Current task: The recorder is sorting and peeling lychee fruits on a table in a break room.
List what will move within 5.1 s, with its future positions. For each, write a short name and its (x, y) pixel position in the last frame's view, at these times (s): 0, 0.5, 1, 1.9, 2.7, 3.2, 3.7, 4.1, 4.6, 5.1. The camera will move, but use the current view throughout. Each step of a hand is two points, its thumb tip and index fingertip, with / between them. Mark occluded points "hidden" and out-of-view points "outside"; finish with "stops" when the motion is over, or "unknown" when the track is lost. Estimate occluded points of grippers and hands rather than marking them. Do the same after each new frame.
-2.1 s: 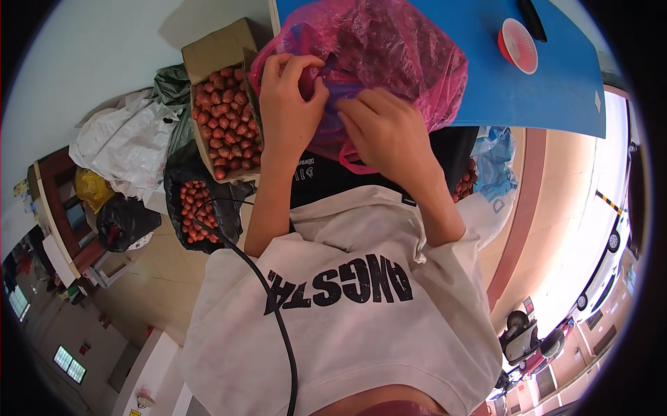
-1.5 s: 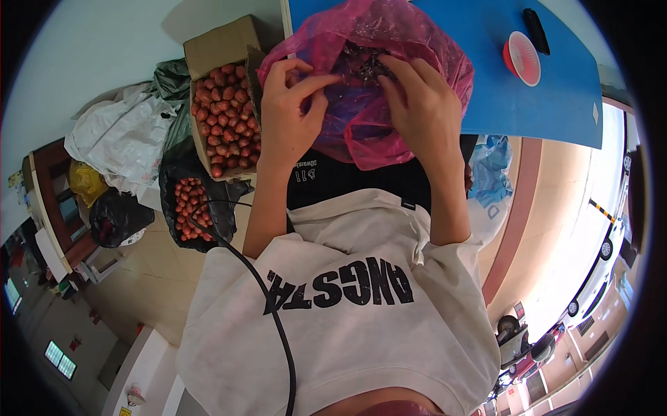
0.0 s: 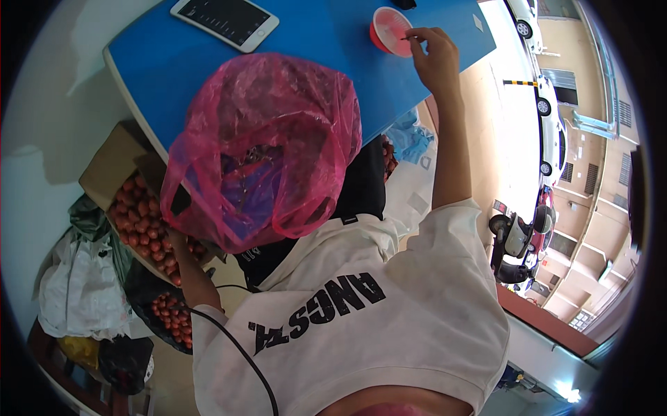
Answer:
reddish-brown lychee fruit: hidden hidden (151, 245) (259, 161) (258, 159) (252, 161) (285, 160) hidden hidden hidden
small dark fruit stem: (406, 38) (404, 36) (406, 61) (297, 148) (286, 147) (275, 152) (304, 153) hidden hidden hidden
left hand: (177, 212)/(171, 214) (163, 228)/(163, 230) (134, 250)/(141, 228) (231, 157)/(254, 145) (231, 156)/(252, 144) (223, 159)/(248, 149) (223, 162)/(252, 144) (117, 266)/(157, 221) (106, 251)/(113, 245) (144, 221)/(146, 224)
right hand: (413, 39)/(409, 32) (409, 34)/(406, 30) (413, 64)/(409, 56) (306, 146)/(306, 140) (294, 149)/(298, 148) (284, 153)/(287, 152) (311, 153)/(312, 149) (404, 162)/(405, 156) (309, 153)/(307, 146) (207, 177)/(199, 169)

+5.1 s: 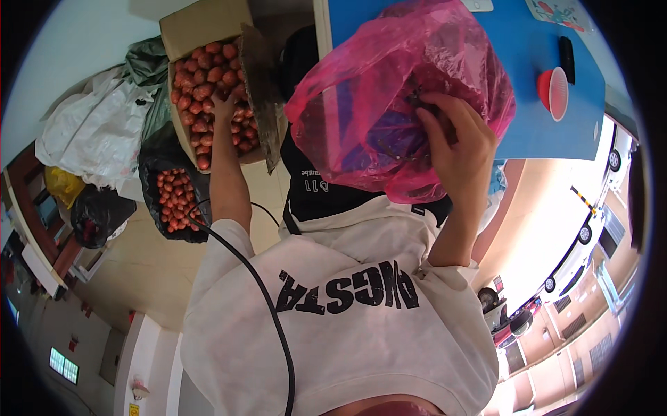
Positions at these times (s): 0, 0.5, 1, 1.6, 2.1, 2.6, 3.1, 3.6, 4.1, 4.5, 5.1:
reddish-brown lychee fruit: hidden hidden hidden (235, 55) (496, 203) (487, 239) (483, 177) (489, 181) (484, 175) (478, 172) (474, 169)
small dark fruit stem: hidden hidden hidden (526, 162) (588, 143) (586, 141) (529, 171) (508, 167) (500, 168) (497, 166) (489, 162)
left hand: (222, 91)/(220, 96) (232, 95)/(222, 95) (240, 99)/(238, 95) (206, 60)/(206, 39) (487, 223)/(513, 177) (493, 261)/(491, 202) (493, 168)/(489, 156) (502, 178)/(495, 162) (494, 173)/(486, 162) (487, 169)/(482, 160) (481, 164)/(479, 158)
right hand: (431, 119)/(434, 105) (426, 113)/(433, 102) (429, 98)/(438, 89) (529, 163)/(540, 158) (590, 151)/(592, 149) (593, 145)/(594, 143) (530, 179)/(539, 175) (505, 172)/(515, 172) (502, 168)/(512, 171) (499, 168)/(508, 172) (492, 166)/(499, 167)

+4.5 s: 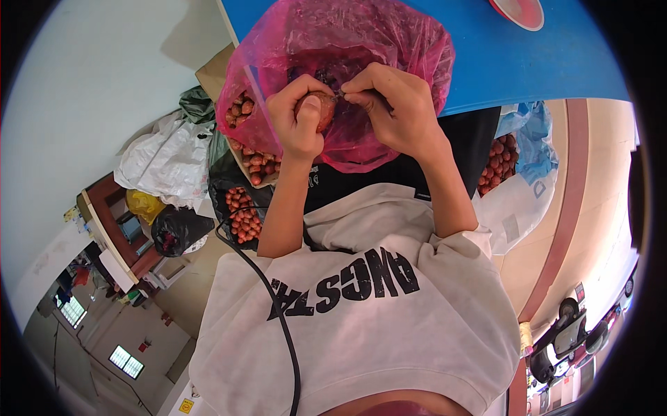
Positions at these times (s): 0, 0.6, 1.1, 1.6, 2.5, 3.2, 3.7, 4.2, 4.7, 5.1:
reddish-brown lychee fruit: hidden hidden hidden hidden hidden hidden hidden (245, 161) (228, 144) (223, 139)
left hand: (318, 102)/(334, 97) (314, 101)/(331, 97) (319, 101)/(333, 101) (309, 109)/(333, 85) (180, 145)/(185, 134) (266, 111)/(262, 109) (260, 136)/(258, 136) (245, 156)/(246, 150) (223, 143)/(225, 133) (214, 139)/(217, 125)
right hand: (368, 96)/(355, 92) (364, 98)/(348, 93) (362, 101)/(344, 97) (367, 101)/(361, 97) (502, 180)/(503, 175) (388, 102)/(382, 88) (297, 76)/(284, 63) (297, 86)/(289, 76) (283, 86)/(282, 78) (278, 83)/(276, 76)

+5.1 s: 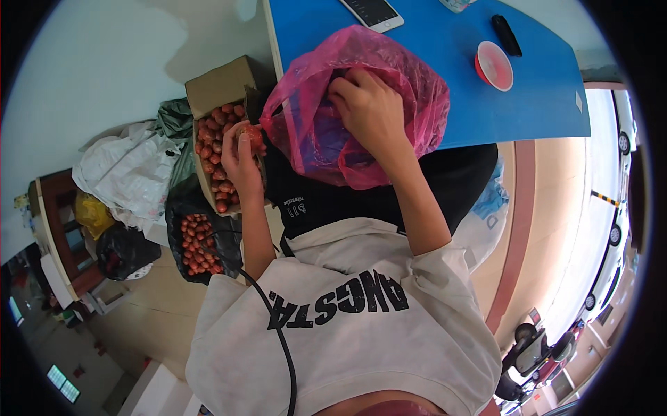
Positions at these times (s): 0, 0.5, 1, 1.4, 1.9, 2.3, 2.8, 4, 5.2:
reddish-brown lychee fruit: (251, 138) (285, 144) (347, 135) (356, 131) (349, 132) (349, 135) (344, 135) (370, 120) (347, 128)
small dark fruit stem: hidden hidden (396, 102) (470, 88) (413, 103) (398, 114) (436, 100) (519, 73) (372, 118)
small dark fruit stem: hidden hidden (386, 100) (462, 86) (400, 106) (381, 118) (375, 117) (393, 111) hidden
left hand: (243, 134)/(247, 121) (274, 142)/(279, 119) (344, 130)/(347, 112) (358, 128)/(357, 110) (355, 131)/(358, 113) (375, 131)/(374, 117) (368, 133)/(368, 121) (385, 120)/(387, 104) (357, 129)/(357, 115)
right hand: (341, 95)/(344, 88) (356, 91)/(358, 86) (405, 109)/(404, 102) (480, 89)/(476, 83) (424, 92)/(416, 90) (408, 102)/(401, 97) (446, 99)/(438, 86) (525, 74)/(523, 69) (380, 122)/(379, 116)

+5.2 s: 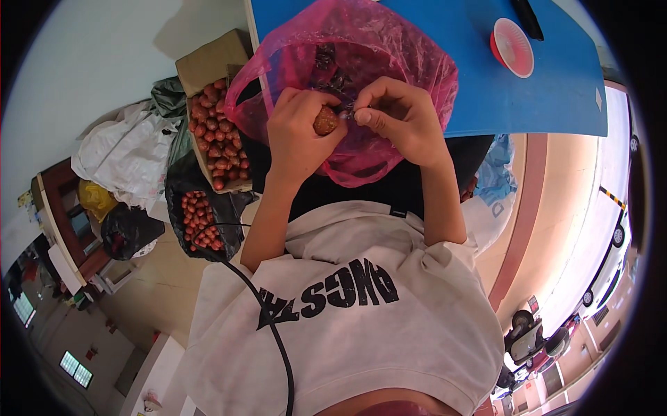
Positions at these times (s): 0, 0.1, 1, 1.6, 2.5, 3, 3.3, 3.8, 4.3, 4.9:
reddish-brown lychee fruit: (325, 121) (327, 120) (334, 118) (329, 116) (322, 118) (318, 118) (319, 121) (319, 119) (322, 119) (344, 128)
small dark fruit stem: (349, 114) (349, 116) (350, 115) (340, 115) (327, 117) (331, 117) (329, 117) (326, 116) (345, 124) (373, 135)
left hand: (337, 120)/(335, 107) (338, 120)/(336, 107) (354, 118)/(342, 105) (348, 117)/(335, 106) unknown
right hand: (358, 119)/(357, 111) (358, 119)/(359, 114) (364, 123)/(362, 121) (359, 120)/(353, 118) (337, 123)/(337, 115) (345, 121)/(344, 109) (345, 122)/(342, 117) (342, 122)/(336, 118) (345, 121)/(340, 120) (380, 142)/(385, 137)

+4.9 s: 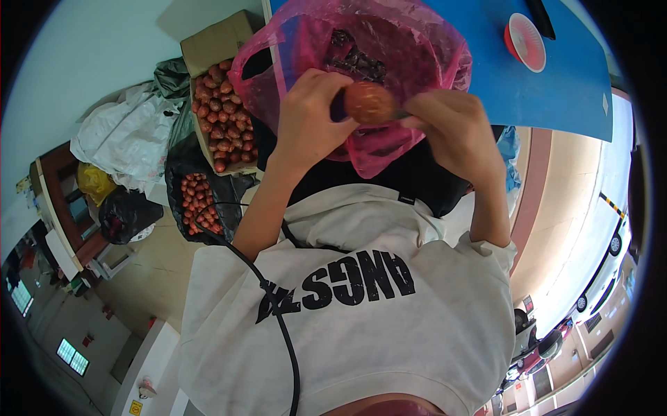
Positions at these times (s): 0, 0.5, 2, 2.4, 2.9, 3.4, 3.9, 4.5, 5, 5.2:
reddish-brown lychee fruit: (369, 103) (501, 177) hidden hidden hidden hidden hidden hidden hidden hidden
reddish-brown lychee fruit: hidden hidden hidden hidden hidden hidden hidden hidden (232, 127) (225, 101)
small dark fruit stem: (401, 113) (509, 187) hidden hidden hidden hidden hidden hidden hidden hidden
small dark fruit stem: hidden (358, 79) (349, 121) (313, 132) (331, 95) (341, 101) (491, 59) (564, 55) stops
left hand: (356, 104)/(351, 89) (353, 94)/(354, 77) (342, 134)/(342, 112) (268, 149)/(264, 139) (233, 105)/(232, 105) (234, 107)/(235, 108) (234, 109)/(239, 112) (244, 125)/(246, 123) (233, 123)/(232, 115) (223, 105)/(215, 86)
right hand: (408, 122)/(415, 117) (513, 190)/(505, 199) (398, 131)/(402, 123) (316, 136)/(314, 124) (340, 109)/(340, 88) (343, 113)/(317, 89) (498, 62)/(498, 46) (570, 61)/(571, 59) (570, 59)/(571, 56) (569, 69)/(568, 65)

